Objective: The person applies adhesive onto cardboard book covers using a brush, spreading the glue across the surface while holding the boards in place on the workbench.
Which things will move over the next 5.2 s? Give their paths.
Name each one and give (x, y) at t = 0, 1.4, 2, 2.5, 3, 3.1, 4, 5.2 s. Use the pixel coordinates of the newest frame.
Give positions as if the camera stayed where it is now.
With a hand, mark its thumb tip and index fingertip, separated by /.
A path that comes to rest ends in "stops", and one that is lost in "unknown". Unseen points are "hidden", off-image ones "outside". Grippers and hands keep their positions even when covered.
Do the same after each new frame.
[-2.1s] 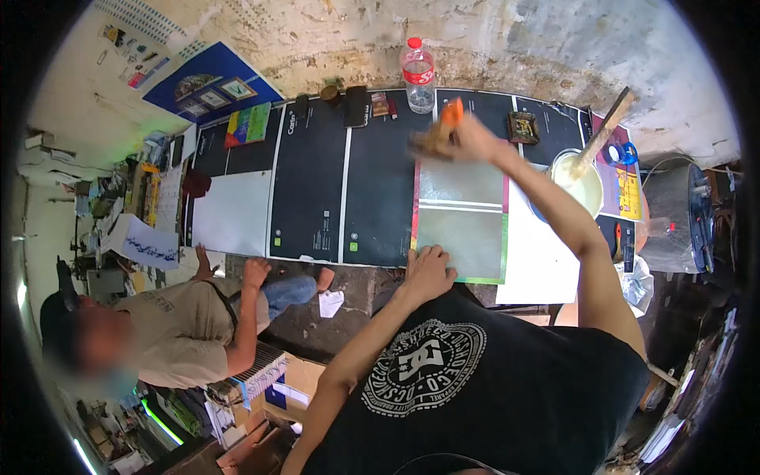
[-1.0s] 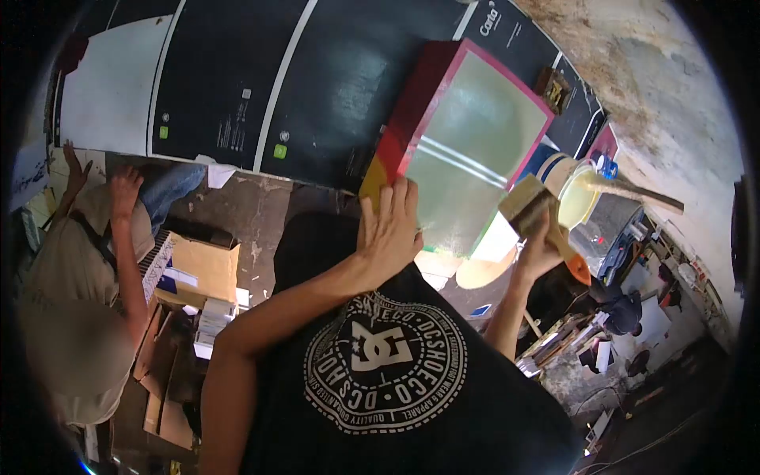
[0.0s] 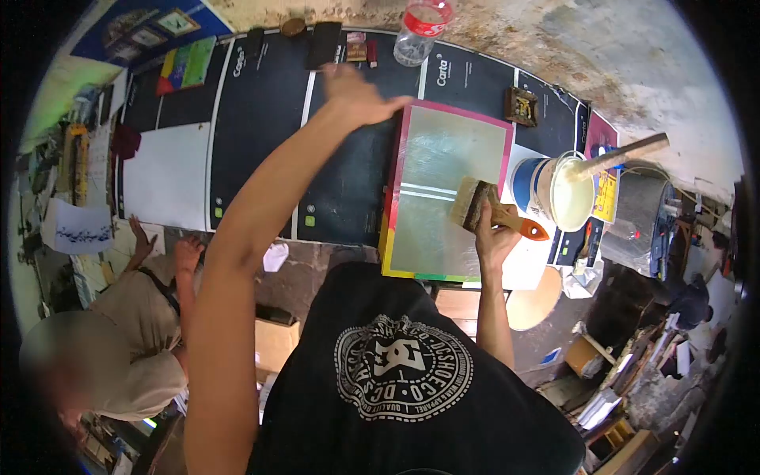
wide glue brush with orange handle: (494, 213) (574, 298) (574, 197) (585, 196) (564, 163) (556, 166) (439, 246) (505, 212)
cardboard book cover with pink, green and yellow edges: (445, 194) (288, 171) (165, 180) stops
left hand: (407, 105)/(366, 93) (309, 149)/(270, 109) (441, 251)/(445, 189) (293, 269)/(288, 275) (417, 285)/(419, 233) (410, 286)/(414, 231) (401, 281)/(400, 224) (403, 283)/(399, 223)
right hand: (486, 201)/(492, 210) (583, 297)/(575, 294) (579, 193)/(581, 197) (590, 184)/(588, 192) (557, 172)/(572, 154) (526, 168)/(543, 149) (434, 255)/(439, 247) (496, 218)/(502, 207)

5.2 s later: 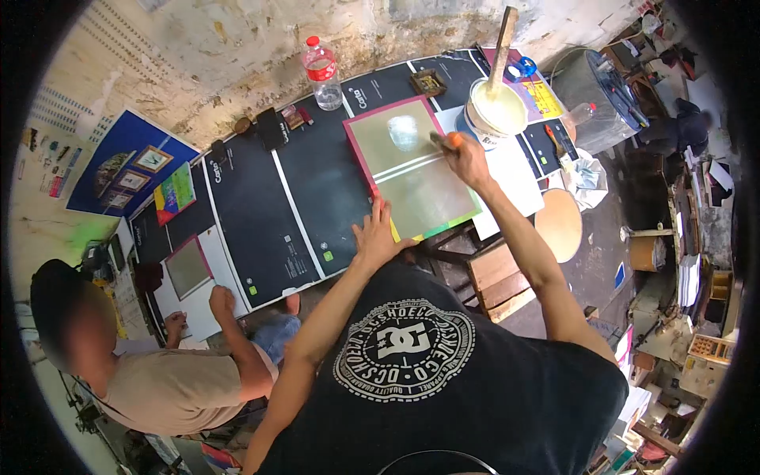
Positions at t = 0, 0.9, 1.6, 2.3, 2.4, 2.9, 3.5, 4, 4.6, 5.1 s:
wide glue brush with orange handle: (445, 141) (448, 124) (409, 90) (353, 106) (356, 115) (404, 71) (402, 131) (456, 139) (478, 148) (454, 188)
right hand: (444, 150)/(441, 140) (442, 125)/(449, 122) (405, 103)/(408, 96) (353, 120)/(353, 108) (349, 120)/(349, 110) (390, 78)/(393, 72) (392, 136)/(402, 137) (450, 132)/(453, 135) (464, 141)/(470, 152) (452, 181)/(462, 189)

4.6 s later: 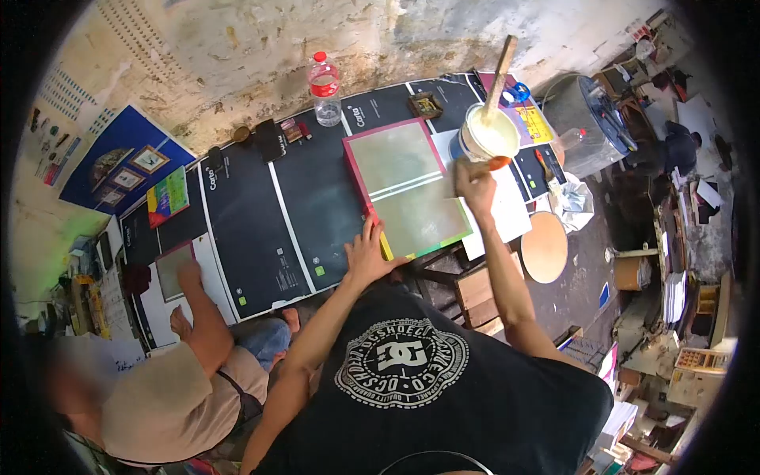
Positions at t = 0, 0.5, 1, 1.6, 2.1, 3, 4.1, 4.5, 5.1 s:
wide glue brush with orange handle: (473, 172) (448, 209) (480, 227) (456, 184) (447, 125) (440, 75) (386, 160) (364, 156) (377, 164)
left hand: (406, 260)/(379, 222) (407, 261)/(382, 223) (406, 261)/(381, 223) (409, 263)/(384, 223) (412, 261)/(385, 221) (398, 247)/(381, 215) (407, 114)/(385, 135) (415, 117)/(401, 128) (409, 119)/(379, 132)
right hand: (459, 165)/(464, 176) (447, 202)/(455, 211) (474, 222)/(479, 231) (451, 187)/(456, 185) (437, 125)/(447, 130) (444, 88)/(435, 77) (393, 168)/(383, 152) (364, 167)/(360, 156) (369, 171)/(371, 165)

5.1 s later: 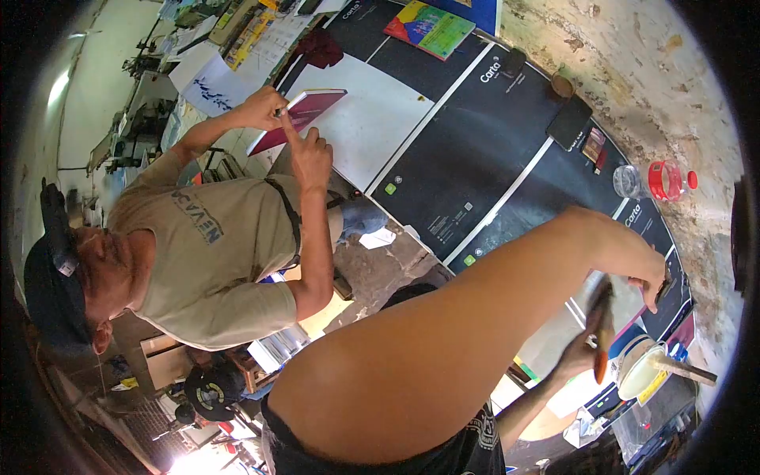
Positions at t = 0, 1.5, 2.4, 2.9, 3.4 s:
wide glue brush with orange handle: (603, 321) (566, 309) (583, 337) (554, 337) (501, 364)
right hand: (595, 313)/(602, 312) (570, 313)/(581, 301) (566, 336)/(579, 326) (544, 349)/(556, 336) (501, 368)/(513, 353)

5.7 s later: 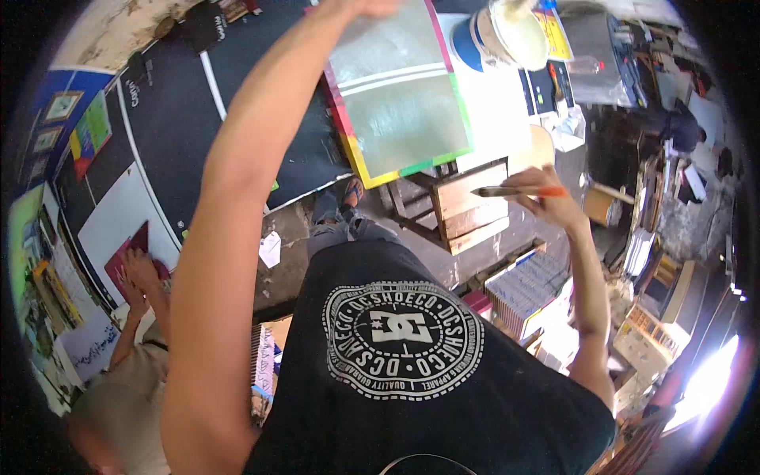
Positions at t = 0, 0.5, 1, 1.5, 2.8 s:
wide glue brush with orange handle: (517, 191) (412, 52) (543, 56) outside (548, 95)
left hand: outside (384, 159)/(356, 120) (387, 159)/(358, 121) (429, 160)/(401, 145) (419, 157)/(403, 144)
right hand: (516, 202)/(507, 186) (383, 50)/(397, 50) (529, 44)/(540, 47) outside (552, 92)/(549, 92)

